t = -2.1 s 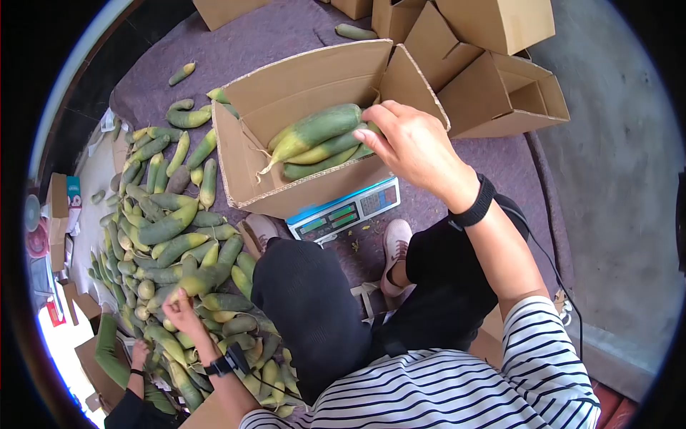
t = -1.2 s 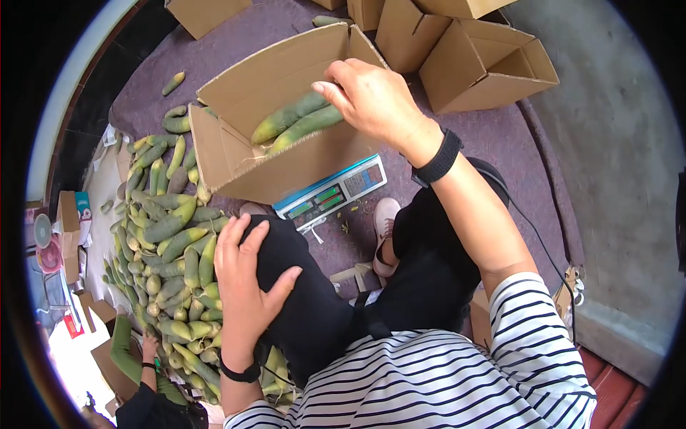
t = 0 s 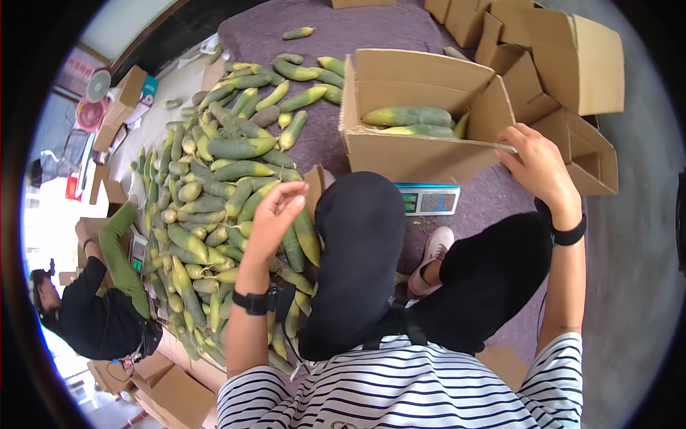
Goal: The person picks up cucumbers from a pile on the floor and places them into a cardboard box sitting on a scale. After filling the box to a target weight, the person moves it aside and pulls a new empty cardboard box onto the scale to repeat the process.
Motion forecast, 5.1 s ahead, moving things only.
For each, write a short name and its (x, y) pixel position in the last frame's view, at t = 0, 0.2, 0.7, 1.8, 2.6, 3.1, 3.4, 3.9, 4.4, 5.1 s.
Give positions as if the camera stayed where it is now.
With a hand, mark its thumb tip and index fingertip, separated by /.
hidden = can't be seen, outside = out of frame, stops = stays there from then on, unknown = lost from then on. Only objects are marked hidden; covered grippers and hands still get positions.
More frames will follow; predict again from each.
green-yellow cucumber: hidden hidden (262, 199) (437, 104) (448, 122) (428, 118) (418, 107) stops
left hand: (299, 198)/(304, 187) (289, 233)/(281, 226) (267, 195)/(265, 187) (351, 171)/(347, 151) (379, 50)/(383, 47) (350, 46)/(343, 41) (349, 56)/(341, 53) (356, 74)/(340, 70) (353, 102)/(331, 92) (345, 105)/(323, 112)
right hand: (502, 153)/(507, 141) (470, 144)/(474, 130) (445, 151)/(446, 137) (446, 155)/(453, 147) (484, 131)/(484, 120) (464, 127)/(457, 113) (447, 98)/(444, 87) (553, 158)/(554, 160) (532, 279)/(519, 268) (594, 200)/(569, 215)

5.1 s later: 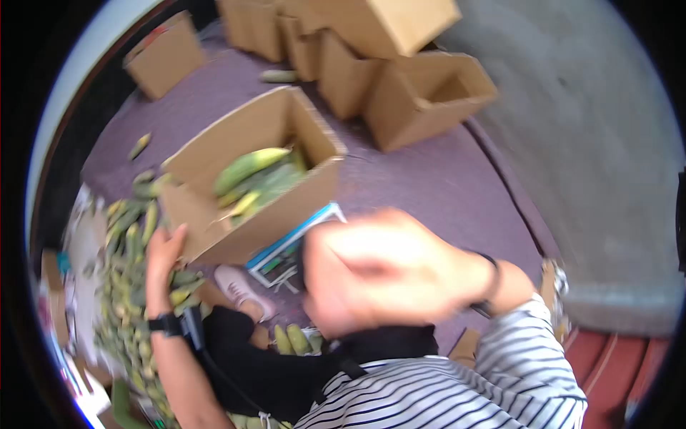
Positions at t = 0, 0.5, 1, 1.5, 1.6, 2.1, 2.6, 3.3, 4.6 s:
open cardboard box: (252, 177) (238, 184) (257, 177) (475, 253) (488, 282) (484, 367) (504, 333) hidden hidden
open cardboard box: (386, 24) (386, 24) (386, 24) (386, 24) (386, 24) (386, 24) (386, 24) (377, 5) (374, 4)
left hand: (181, 227)/(173, 241) (176, 225)/(175, 223) (187, 223)/(191, 229) (412, 240)/(406, 237) (455, 271)/(449, 266) (489, 287)/(473, 285) (321, 216)/(313, 229) (312, 233)/(306, 247) (213, 201)/(217, 217)
right hand: (322, 310)/(331, 307) (313, 134)/(323, 117) (327, 137)/(331, 134) (496, 281)/(494, 284) (502, 318)/(500, 320) (527, 383)/(532, 379) (441, 87)/(442, 82) outside outside

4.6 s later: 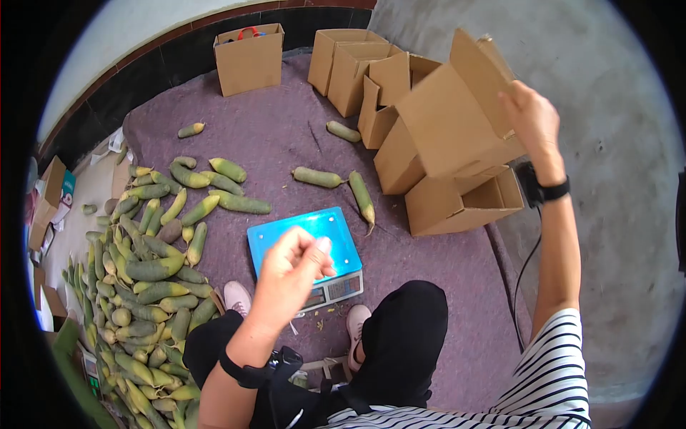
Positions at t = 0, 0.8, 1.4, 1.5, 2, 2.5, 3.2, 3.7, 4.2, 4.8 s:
open cardboard box: (461, 113) (336, 217) (312, 225) (314, 227) (317, 228) (314, 225) (308, 226) stops
curved green-yellow cucumber: hidden hidden hidden hidden hidden hidden hidden (195, 414) (200, 376) (243, 219)
left hand: (325, 241)/(319, 255) (232, 209)/(249, 207) (236, 242)/(230, 217) (238, 240)/(230, 217) (310, 289)/(294, 256) (294, 284)/(293, 278) (145, 326)/(145, 313) (218, 392)/(207, 388) (207, 387)/(196, 375) (214, 265)/(195, 236)
right hand: (502, 94)/(512, 98) (314, 194)/(330, 196) (464, 372)/(497, 329) unknown

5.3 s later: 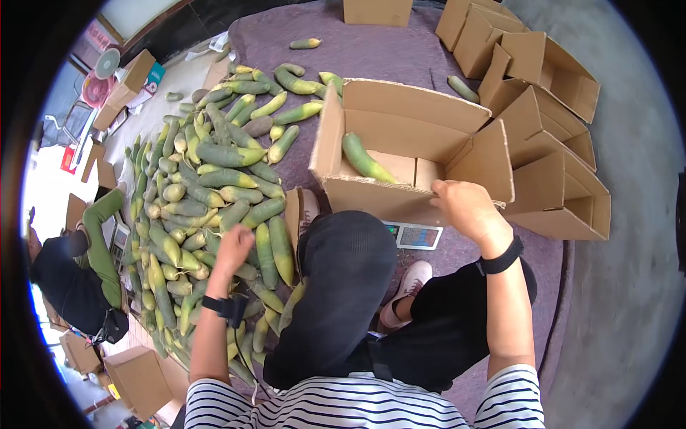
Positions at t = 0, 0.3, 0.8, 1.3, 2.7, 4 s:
green-yellow cucumber: (281, 249) (281, 249) (278, 244) (275, 158) (393, 162) (393, 162)
short green cucumber: hidden hidden hidden hidden (240, 269) (413, 188)
left hand: (251, 239)/(248, 234) (285, 274)/(281, 280) (284, 253)/(285, 258) (260, 215)/(249, 176) (237, 263)/(224, 253) (297, 272)/(292, 266)

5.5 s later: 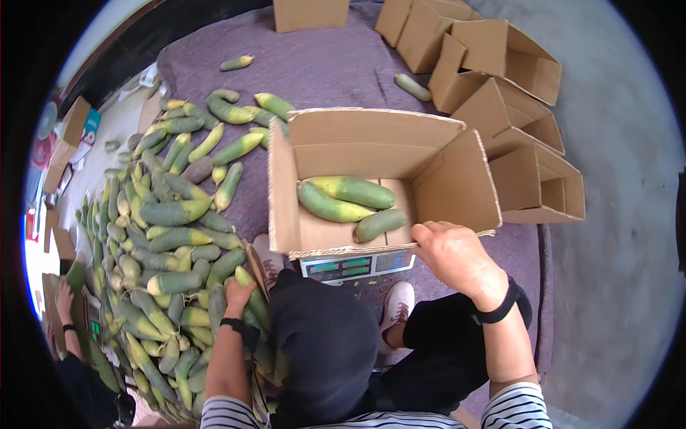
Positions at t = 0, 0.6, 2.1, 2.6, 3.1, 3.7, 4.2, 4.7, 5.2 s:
green-yellow cucumber: (253, 297) (171, 283) (360, 218) stops
grey-green cucumber: hidden hidden (244, 301) (166, 262) (360, 175) stops
green-yellow cucumber: hidden hidden hidden hidden hidden (156, 306) (181, 313) (375, 192) (437, 179)
left hand: (254, 284)/(240, 279) (158, 314)/(126, 299) (244, 292)/(222, 294) (154, 301)/(126, 279) (244, 308)/(232, 297) (176, 297)/(176, 313) (180, 325)/(182, 324) (230, 265)/(220, 248) (241, 304)/(227, 300)

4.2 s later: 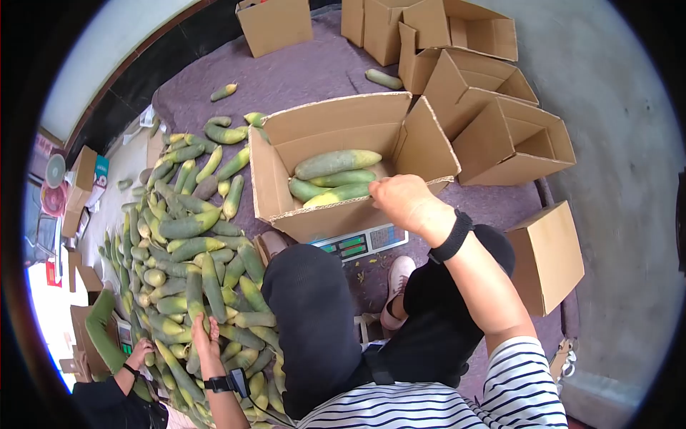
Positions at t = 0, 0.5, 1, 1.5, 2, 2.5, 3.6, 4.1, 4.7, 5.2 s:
green-yellow cucumber: (195, 295) (339, 167) (392, 145) stops
long green-yellow cucumber: hidden hidden (247, 272) (242, 276) (250, 179) (392, 169) stops
long green-yellow cucumber: hidden hidden hidden hidden hidden (198, 281) (198, 281) (203, 276) (213, 275) (332, 163)
left hand: (199, 314)/(201, 316) (227, 239)/(220, 231) (255, 296)/(243, 295) (240, 286)/(245, 292) (230, 245)/(207, 214) (320, 314)/(300, 267) (255, 326)/(230, 281) (204, 308)/(186, 300) (206, 305)/(211, 309) (255, 233)/(234, 203)
right hand: (379, 204)/(383, 196) (381, 204)/(385, 197) (378, 205)/(383, 195) (375, 203)/(382, 195) (376, 205)/(382, 195) (366, 208)/(379, 199) (341, 172)/(336, 160) (363, 217)/(367, 197) (360, 208)/(372, 201) (364, 207)/(371, 198)

